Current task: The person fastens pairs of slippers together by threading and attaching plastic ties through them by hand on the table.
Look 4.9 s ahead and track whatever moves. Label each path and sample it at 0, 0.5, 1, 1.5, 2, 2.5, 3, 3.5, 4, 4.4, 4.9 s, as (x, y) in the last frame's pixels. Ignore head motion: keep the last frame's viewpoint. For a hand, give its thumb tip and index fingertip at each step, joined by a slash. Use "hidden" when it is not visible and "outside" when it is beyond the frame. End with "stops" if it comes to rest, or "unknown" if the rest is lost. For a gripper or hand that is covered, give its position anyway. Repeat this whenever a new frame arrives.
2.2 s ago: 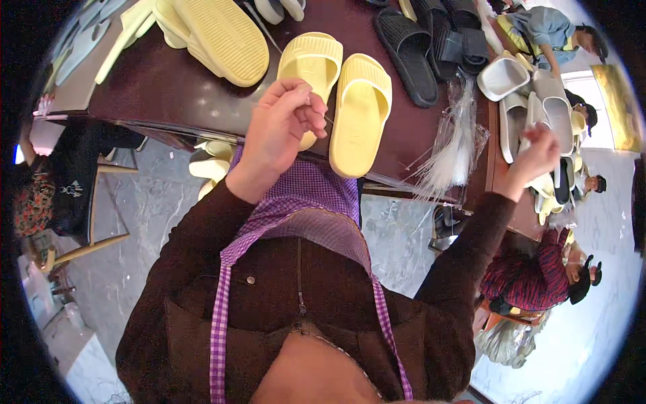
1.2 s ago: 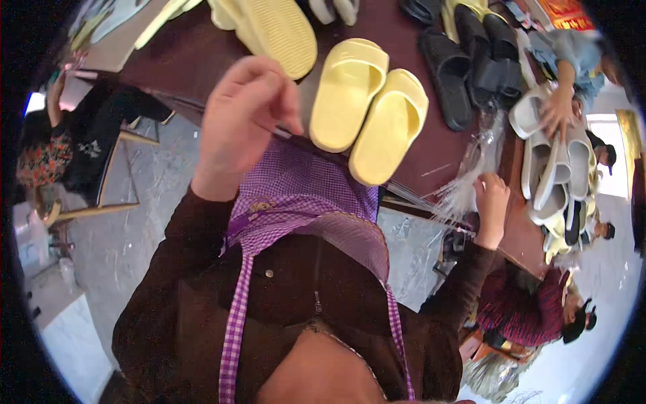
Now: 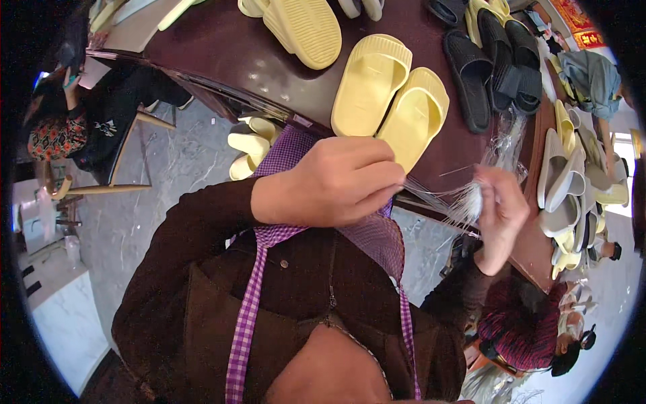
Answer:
yellow slide slipper: (369, 88) (369, 88) (369, 88) (369, 88) (365, 92) (370, 91) (379, 106) stops
thin clear plastic tie: (440, 191) (390, 145) (404, 106) (434, 88) (423, 57) (431, 56) (454, 60) (459, 65) (455, 67) stops
left hand: (391, 182)/(393, 176) (367, 157)/(360, 151) (389, 125)/(378, 123) (404, 107)/(397, 103) (398, 104)/(398, 92) (399, 101)/(403, 89) (449, 65)/(450, 63) (450, 63)/(449, 66) (454, 65)/(453, 66) (452, 68)/(451, 66) (448, 75)/(450, 74)
right hand: (485, 179)/(484, 172) (417, 142)/(415, 136) (432, 124)/(426, 112) (449, 80)/(454, 84) (424, 41)/(422, 36) (439, 54)/(437, 54) (459, 59)/(458, 56) (465, 76)/(462, 72) (455, 76)/(454, 74) stops

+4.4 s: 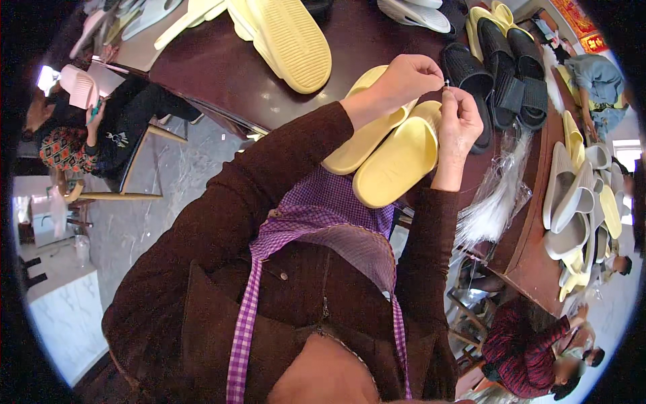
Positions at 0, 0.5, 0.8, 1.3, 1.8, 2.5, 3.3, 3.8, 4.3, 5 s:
yellow slide slipper: (365, 133) (365, 133) (365, 133) (388, 131) (603, 203) (597, 213) stops
yellow slide slipper: (399, 156) (399, 156) (399, 156) (443, 117) (626, 204) (612, 221) stops
yellow slide slipper: (292, 39) (292, 39) (292, 39) (292, 39) (296, 30) (398, 86) (442, 139) (379, 134) stops
yellow slide slipper: (251, 30) (251, 30) (251, 30) (251, 30) (252, 26) (350, 70) (339, 68) (327, 98) (336, 93) (330, 89)
left hand: (443, 83)/(443, 82) (440, 92)/(442, 90) (377, 45)/(379, 31) (279, 69)/(283, 55) (269, 50)/(270, 45) (364, 84)/(370, 93) (307, 65)/(281, 20) (355, 57)/(377, 26) (348, 93)/(359, 69) (397, 135)/(409, 111)
right hand: (448, 93)/(446, 91) (450, 94)/(449, 92) (419, 136)/(424, 132) (421, 124)/(429, 124) (623, 194)/(630, 184) (425, 139)/(443, 118) (467, 175)/(460, 166) (505, 114)/(507, 107) (495, 136)/(498, 135) (595, 223)/(600, 208)

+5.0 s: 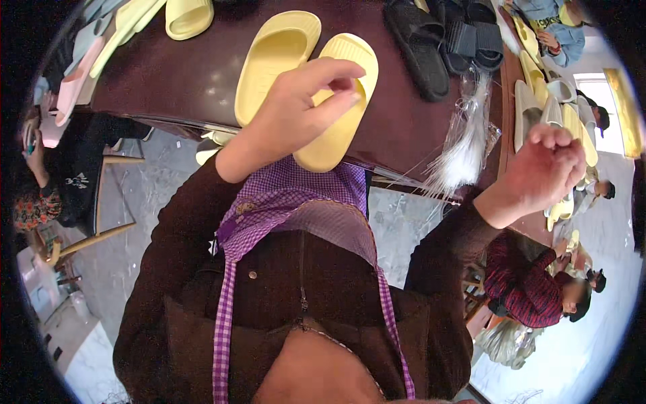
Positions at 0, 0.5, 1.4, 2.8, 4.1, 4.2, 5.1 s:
thin clear plastic tie: hidden (383, 155) (280, 157) (358, 69) (375, 55) (380, 55) (327, 19)
left hand: (351, 100)/(360, 73) (362, 150)/(370, 141) (265, 163)/(272, 172) (303, 79)/(312, 82) (315, 60)/(313, 66) (313, 60)/(313, 65) (309, 58)/(310, 72)
right hand: (575, 158)/(579, 143) (423, 164)/(419, 150) (321, 169)/(312, 163) (366, 73)/(359, 68) (384, 43)/(382, 41) (395, 35)/(392, 32) (322, 1)/outside

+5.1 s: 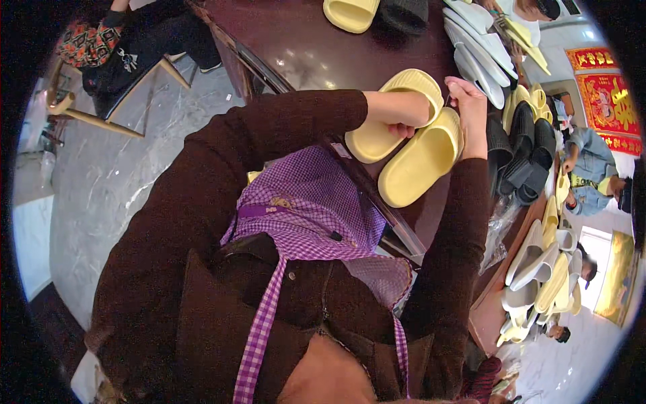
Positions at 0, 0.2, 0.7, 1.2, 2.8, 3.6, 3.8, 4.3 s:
yellow slide slipper: (423, 158) (423, 158) (423, 158) (423, 158) (423, 158) (423, 158) (423, 158) (416, 173)
yellow slide slipper: (394, 115) (392, 115) (392, 115) (393, 116) (403, 105) stops
thin clear plastic tie: (447, 101) (439, 88) (446, 93) (453, 98) (474, 137) (473, 138) (474, 141) (475, 144)
left hand: (418, 121)/(412, 132) (417, 121)/(412, 132) (417, 122)/(412, 134) (425, 118)/(414, 127) (473, 133)/(469, 129) (472, 134)/(468, 130) (472, 139)/(469, 137) (471, 145)/(469, 145)
right hand: (450, 82)/(447, 78) (437, 76)/(433, 71) (434, 79)/(429, 75) (470, 104)/(470, 101) (470, 141)/(471, 138) (471, 140)/(473, 138) (475, 144)/(479, 144) (478, 147)/(481, 145)

